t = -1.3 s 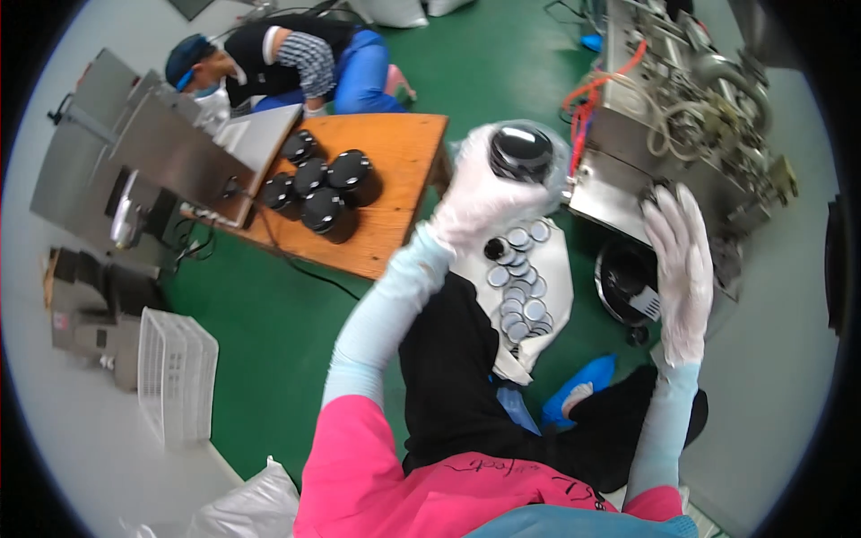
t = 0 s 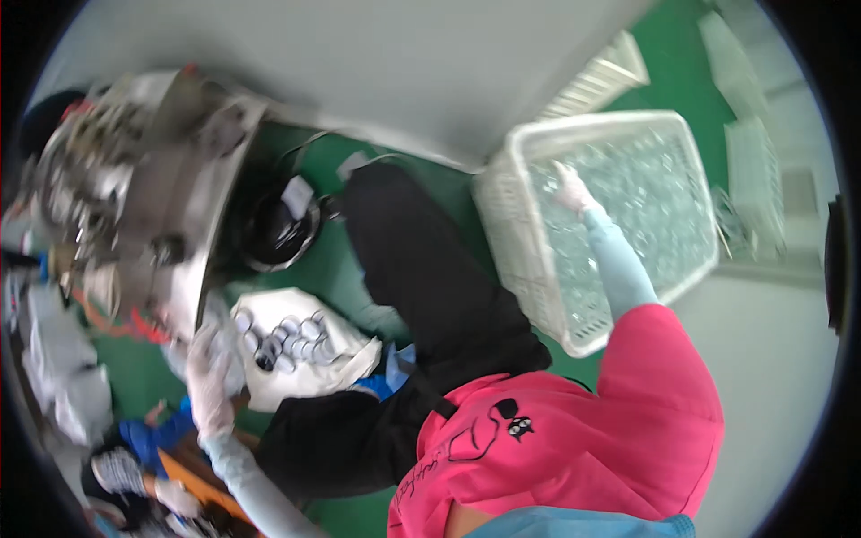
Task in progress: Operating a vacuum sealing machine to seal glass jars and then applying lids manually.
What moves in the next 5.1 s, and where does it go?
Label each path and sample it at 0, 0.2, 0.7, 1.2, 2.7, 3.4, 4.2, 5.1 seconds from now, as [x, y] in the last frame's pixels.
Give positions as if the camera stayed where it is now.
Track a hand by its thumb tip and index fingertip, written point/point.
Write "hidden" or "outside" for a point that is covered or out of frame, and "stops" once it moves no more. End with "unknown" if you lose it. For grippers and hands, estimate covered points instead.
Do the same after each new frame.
glass jar of dark paste: [168, 250] [168, 250] [168, 250] [181, 265] [183, 286] stops
clear glass jar: hidden hidden [564, 134] [184, 223] [180, 233] stops
left hand: [228, 352]/[217, 328] [251, 346]/[239, 323] [198, 249]/[168, 258] [204, 252]/[179, 257] [197, 328]/[197, 320] [195, 331]/[197, 324] [196, 348]/[200, 342] [169, 378]/[169, 367]
right hand: [561, 192]/[560, 165] [575, 187]/[570, 160] [573, 134]/[573, 83] [194, 236]/[179, 202] [186, 247]/[175, 214] stops

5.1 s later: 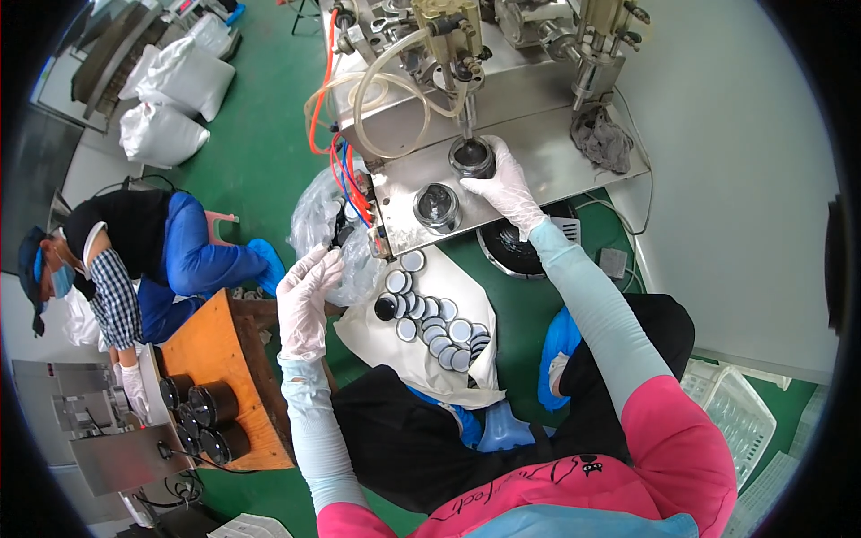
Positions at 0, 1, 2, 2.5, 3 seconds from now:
glass jar of dark paste: [436, 207] [436, 207] [436, 207] [437, 209] [473, 365]
black lid with white lining: [447, 309] [447, 309] [447, 309] [533, 286] hidden
left hand: [320, 264]/[324, 248] [318, 266]/[319, 248] [418, 263]/[386, 222] [467, 225]/[423, 192] [521, 378]/[501, 321]
right hand: [465, 180]/[481, 140] [486, 196]/[514, 141] [469, 299]/[471, 293] [532, 270]/[521, 254] [471, 389]/[435, 363]

